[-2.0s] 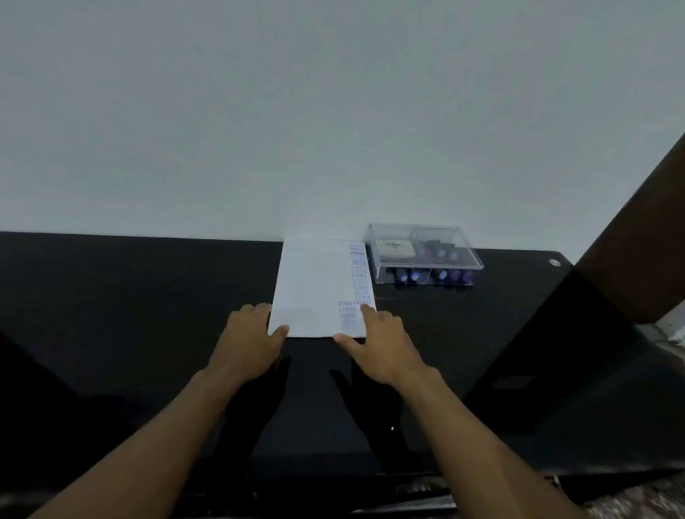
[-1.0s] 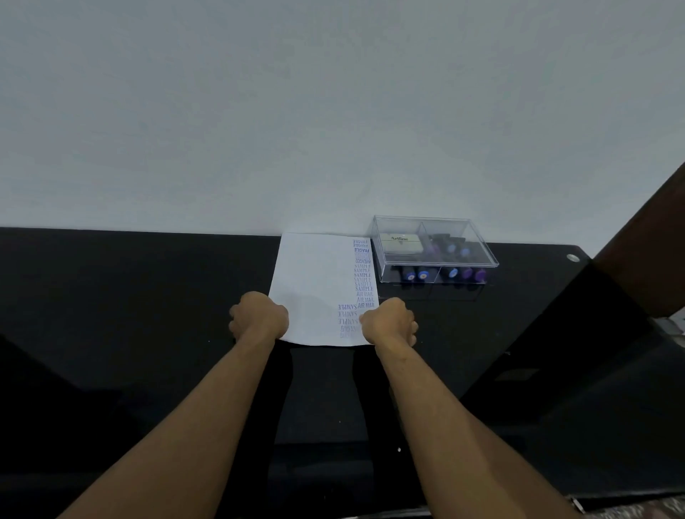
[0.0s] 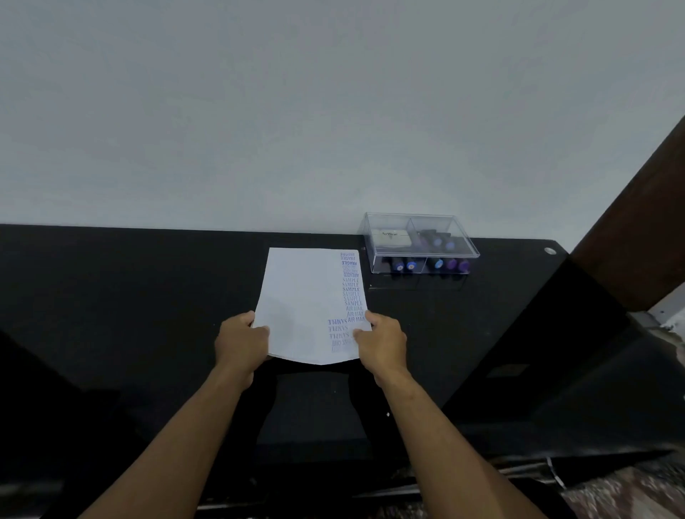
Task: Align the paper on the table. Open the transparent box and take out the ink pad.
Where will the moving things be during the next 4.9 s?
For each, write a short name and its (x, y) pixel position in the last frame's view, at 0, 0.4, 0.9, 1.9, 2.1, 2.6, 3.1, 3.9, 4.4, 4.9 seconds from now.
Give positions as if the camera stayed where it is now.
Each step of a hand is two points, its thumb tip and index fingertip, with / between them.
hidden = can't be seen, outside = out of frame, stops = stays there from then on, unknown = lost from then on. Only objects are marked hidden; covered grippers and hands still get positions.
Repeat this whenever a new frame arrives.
white paper with blue stamp marks: (312, 303) (309, 342) (305, 356) (297, 349) stops
transparent compartment box: (420, 251) (420, 251) (420, 251) (420, 251) (420, 251) (417, 246) (415, 246) (428, 297) (423, 352) (428, 372)
transparent box lid: (421, 235) (421, 235) (421, 235) (421, 235) (421, 235) (417, 233) (414, 234) (428, 283) (421, 336) (425, 353)
Artline ink pad: (392, 238) (392, 238) (392, 238) (392, 238) (392, 238) (393, 235) (390, 236) (399, 281) (391, 331) (394, 349)
left hand: (260, 335)/(272, 330) (239, 389)/(255, 383) (233, 412)/(234, 421) (336, 336)/(316, 307) (367, 306)/(343, 279) (399, 239)/(390, 230) (390, 243)/(380, 226) (402, 297)/(392, 277) (390, 363)/(371, 334) (395, 387)/(378, 358)
right hand: (364, 332)/(351, 320) (372, 384)/(353, 377) (363, 401)/(358, 397) (378, 338)/(400, 313) (413, 307)/(436, 289) (454, 247)/(472, 238) (459, 242)/(466, 233) (476, 294)/(481, 283) (486, 354)/(490, 340) (493, 375)/(498, 357)

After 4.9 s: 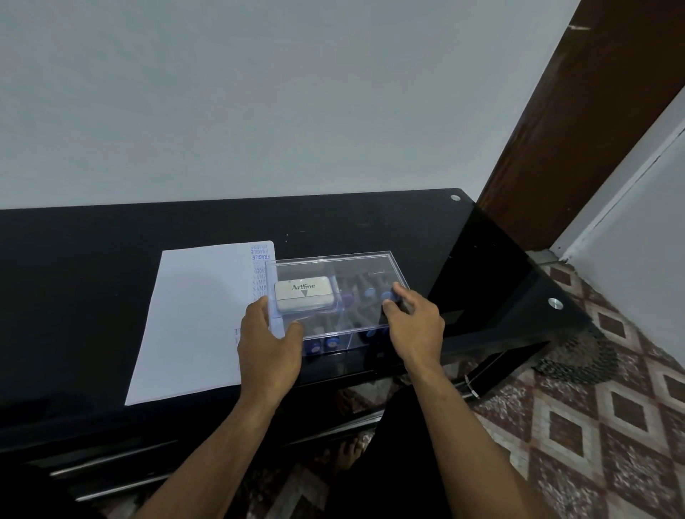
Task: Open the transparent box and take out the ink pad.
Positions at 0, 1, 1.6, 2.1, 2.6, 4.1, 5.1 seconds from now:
transparent box lid: (334, 293) (335, 295) (262, 285) (82, 288) (61, 281) (54, 280) (54, 280)
left hand: (297, 322)/(278, 297) (296, 300)/(275, 279) (198, 287)/(186, 268) outside outside (264, 284)/(262, 269) (284, 286)/(286, 287)
right hand: (387, 300)/(393, 285) (390, 280)/(391, 291) (327, 277)/(322, 289) (168, 277)/(171, 261) (136, 273)/(126, 278) (301, 269)/(309, 265) (322, 280)/(318, 285)

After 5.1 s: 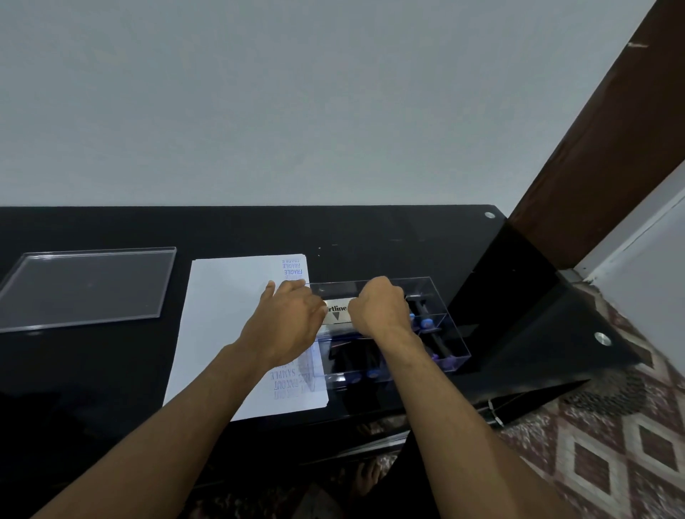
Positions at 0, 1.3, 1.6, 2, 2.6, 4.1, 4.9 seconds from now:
Artline ink pad: (336, 312) (332, 303) (339, 290) (284, 298) (81, 359) (37, 375) (45, 360)
left hand: (323, 308)/(323, 307) (324, 304)/(324, 293) (315, 280)/(304, 270) (253, 296)/(250, 292) (48, 363)/(51, 359) (6, 410)/outside (9, 413)/outside
right hand: (364, 304)/(361, 310) (347, 296)/(347, 284) (364, 291)/(368, 272) (309, 297)/(307, 283) (100, 372)/(97, 344) (61, 388)/(80, 347) (96, 318)/(94, 317)

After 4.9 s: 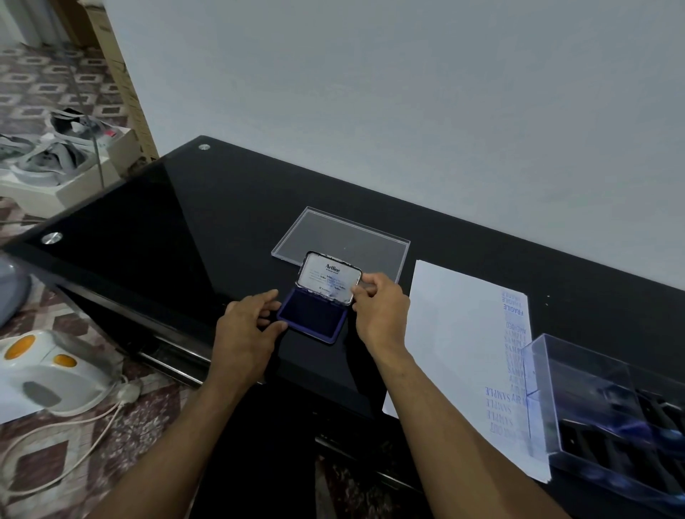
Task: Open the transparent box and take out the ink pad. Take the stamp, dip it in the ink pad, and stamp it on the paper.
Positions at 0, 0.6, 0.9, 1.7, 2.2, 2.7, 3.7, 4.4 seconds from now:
black-handled rubber stamp: hidden hidden hidden hidden hidden (609, 443) (424, 347) (318, 296)
left hand: (285, 326)/(277, 289) (284, 326)/(279, 292) (324, 320)/(316, 294) (518, 410)/(520, 385) (511, 410)/(513, 390) (512, 412)/(513, 390) (352, 350)/(337, 316) (289, 328)/(268, 291)
right hand: (358, 282)/(355, 281) (347, 306)/(344, 301) (389, 320)/(391, 313) (615, 444)/(614, 463) (584, 432)/(590, 467) (610, 442)/(597, 413) (429, 341)/(420, 320) (320, 291)/(312, 279)

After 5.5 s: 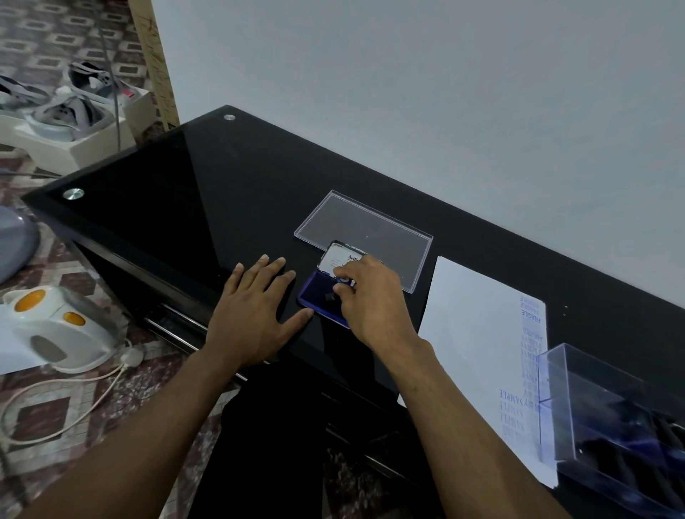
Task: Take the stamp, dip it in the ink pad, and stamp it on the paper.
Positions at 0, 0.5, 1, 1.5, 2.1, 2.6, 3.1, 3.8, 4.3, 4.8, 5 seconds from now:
black-handled rubber stamp: (342, 287) (343, 287) (343, 287) (345, 286) (470, 331) (547, 378) (538, 382) (528, 381) stops
left hand: (310, 304)/(290, 269) (310, 305)/(290, 270) (310, 305)/(290, 269) (310, 306)/(291, 269) (416, 331)/(400, 284) (501, 373)/(489, 332) (501, 373)/(484, 336) stops
right hand: (339, 283)/(335, 268) (336, 288)/(333, 271) (340, 287)/(334, 268) (345, 283)/(341, 266) (473, 325)/(475, 306) (555, 372)/(551, 358) (541, 374)/(542, 360) (530, 374)/(529, 363) (534, 376)/(531, 372) stops

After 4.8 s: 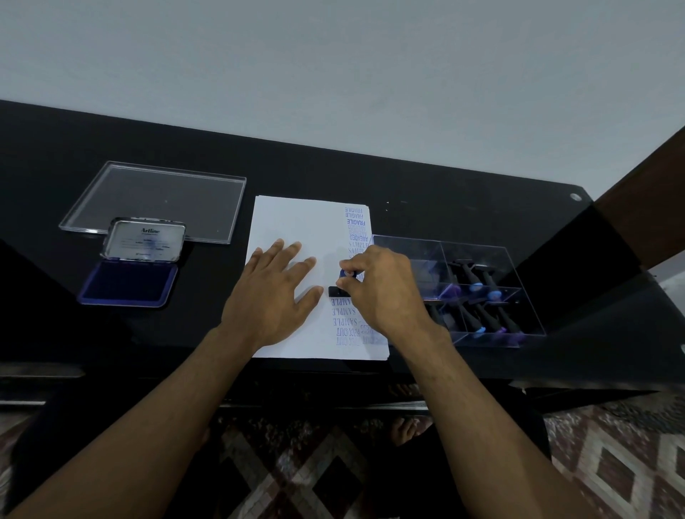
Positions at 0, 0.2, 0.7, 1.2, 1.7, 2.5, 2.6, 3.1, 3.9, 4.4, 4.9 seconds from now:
black-handled rubber stamp: (345, 281) (345, 281) (345, 281) (345, 281) (376, 255) (373, 259) (373, 260) (327, 255) (125, 254) (112, 262) (114, 264)
left hand: (319, 284)/(309, 258) (319, 284)/(309, 258) (320, 285)/(310, 258) (319, 285)/(310, 257) (318, 285)/(309, 258) (318, 286)/(310, 258) (319, 286)/(310, 258) (290, 271)/(282, 236) (83, 303)/(56, 265) (92, 304)/(74, 271) (93, 302)/(72, 268)
right hand: (344, 273)/(345, 268) (347, 272)/(347, 269) (343, 273)/(344, 268) (343, 272)/(344, 266) (393, 250)/(393, 247) (391, 251)/(390, 248) (391, 251)/(390, 248) (346, 242)/(347, 232) (123, 250)/(120, 236) (105, 259)/(101, 243) (103, 263)/(100, 247)

